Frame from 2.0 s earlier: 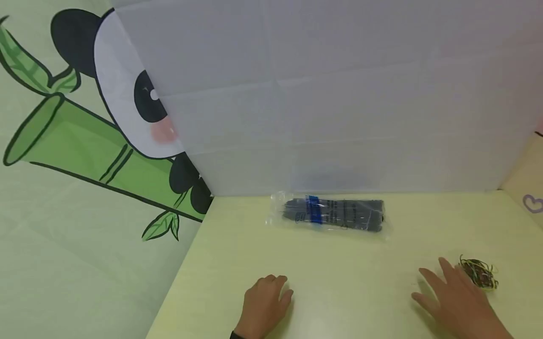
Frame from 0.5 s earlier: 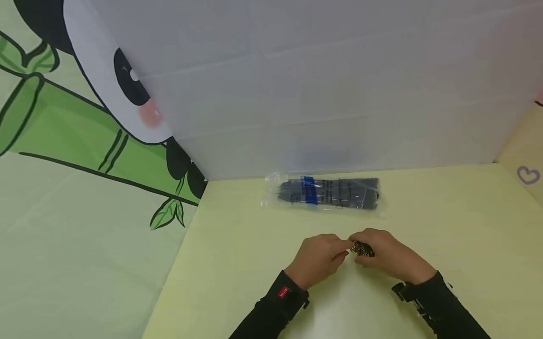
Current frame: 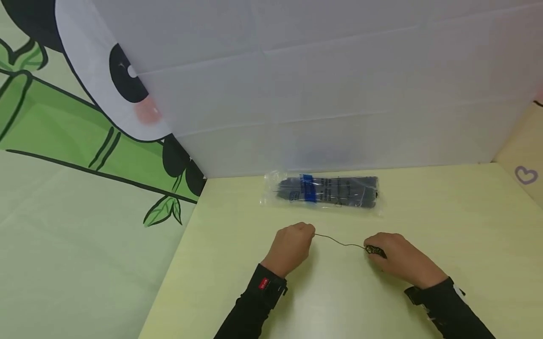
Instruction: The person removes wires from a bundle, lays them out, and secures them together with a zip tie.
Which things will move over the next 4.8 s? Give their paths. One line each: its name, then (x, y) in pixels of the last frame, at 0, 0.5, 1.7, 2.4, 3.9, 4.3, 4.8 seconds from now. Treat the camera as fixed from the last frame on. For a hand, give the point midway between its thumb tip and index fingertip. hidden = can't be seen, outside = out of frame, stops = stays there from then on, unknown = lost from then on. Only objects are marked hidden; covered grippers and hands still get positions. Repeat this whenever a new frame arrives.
tangled bundle of colored wires: (375, 251) hidden (373, 253) (360, 234) (363, 240) stops
dark green wire: (338, 242) (333, 242) (332, 245) (344, 221) (323, 227) (344, 240) (294, 251)
left hand: (305, 236) (293, 237) (321, 240) (346, 247) (327, 254) (332, 235) (343, 239)
right hand: (356, 254) (357, 252) (350, 256) (346, 227) (347, 234) stops

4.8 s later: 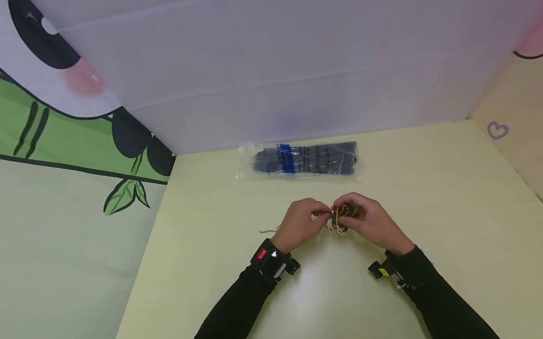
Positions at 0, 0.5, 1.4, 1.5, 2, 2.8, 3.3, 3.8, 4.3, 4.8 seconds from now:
tangled bundle of colored wires: (345, 217) (347, 215) (345, 217) (346, 216) (345, 217) (355, 222) (351, 216) (349, 215) (357, 212) (369, 206)
dark green wire: (273, 231) (327, 248) (316, 248) (315, 250) (314, 251) (304, 251) (304, 252) (299, 260) (294, 256) (292, 254)
left hand: (323, 214) (320, 217) (320, 215) (323, 217) (322, 217) (302, 217) (316, 215) (323, 220) (312, 219) (304, 211)
right hand: (328, 213) (329, 215) (328, 216) (328, 215) (326, 213) (339, 216) (336, 210) (334, 209) (346, 204) (358, 201)

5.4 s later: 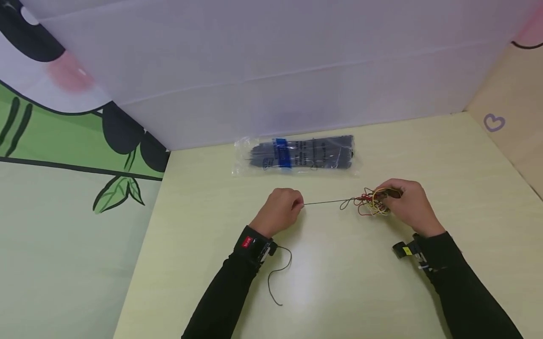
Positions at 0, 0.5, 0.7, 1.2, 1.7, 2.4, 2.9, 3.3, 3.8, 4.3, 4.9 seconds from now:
tangled bundle of colored wires: (377, 200) (392, 194) (404, 191) (410, 194) (403, 186) stops
dark green wire: (307, 203) (292, 203) (289, 206) (309, 201) (316, 206) (312, 212) (358, 262) (380, 266) (357, 254) (319, 225) (322, 213)
left hand: (295, 207) (277, 208) (274, 208) (296, 204) (309, 207) (267, 213) (224, 218) (308, 255) (296, 276) (235, 227) (237, 228)
right hand: (369, 196) (388, 192) (399, 187) (406, 182) (322, 207) (366, 212) (395, 214) (388, 216) (383, 202) (380, 224) (385, 213)

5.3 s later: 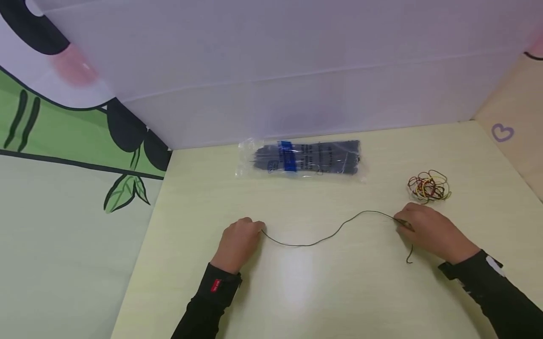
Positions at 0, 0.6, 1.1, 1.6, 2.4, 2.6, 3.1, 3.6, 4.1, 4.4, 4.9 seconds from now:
tangled bundle of colored wires: (428, 186) (428, 186) (423, 187) (377, 205) (410, 201) (415, 196) (436, 187) (416, 183) (403, 180) (425, 172) (459, 169)
dark green wire: (339, 230) (350, 226) stops
black wire: hidden hidden hidden hidden (326, 188) (326, 187) (315, 178) (327, 171) (334, 172) (344, 178) (362, 170)
left hand: (251, 231) (256, 225) (277, 217) (329, 202) (278, 189) (269, 185) (239, 173) (279, 183) (301, 177) (257, 166) (236, 162)
right hand: (387, 226) (410, 190) (399, 188) (350, 204) (388, 199) (394, 197) (410, 192) (389, 188) (368, 189) (396, 182) (442, 175)

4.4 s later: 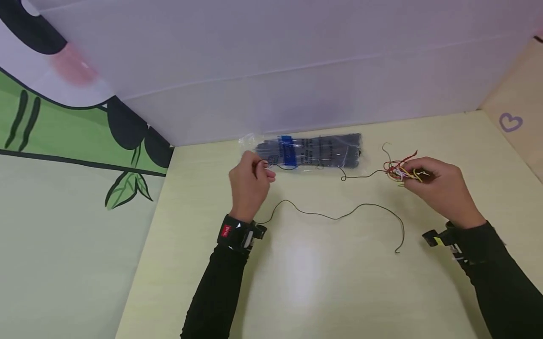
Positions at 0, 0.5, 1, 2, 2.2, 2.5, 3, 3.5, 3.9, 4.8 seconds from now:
tangled bundle of colored wires: (405, 171) (447, 165) (443, 176) (441, 179) (441, 179) (441, 179) (441, 179) (441, 179) (441, 179) (423, 181)
black wire: (342, 173) (361, 165) (348, 170) (339, 169) (339, 169) (335, 169) (334, 173) (336, 224) stops
left hand: (257, 163) (236, 159) (254, 155) (246, 167) (238, 172) (221, 178) (219, 189) (241, 208) (242, 211) (249, 198)
right hand: (395, 176) (442, 168) (439, 177) (384, 176) (398, 171) (405, 164) (409, 162) (408, 211) (400, 214) (398, 179)

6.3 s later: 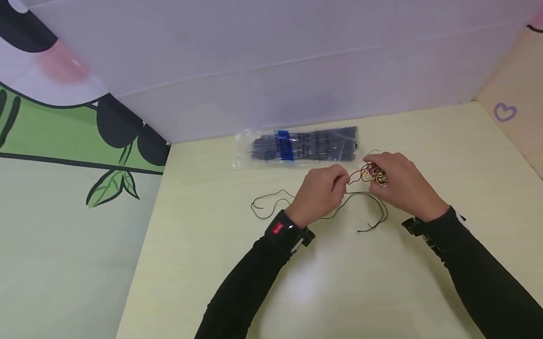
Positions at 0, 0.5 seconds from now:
tangled bundle of colored wires: (375, 173) (394, 170)
red wire: (356, 176) (344, 166)
left hand: (341, 183) (307, 172)
right hand: (358, 172) (380, 171)

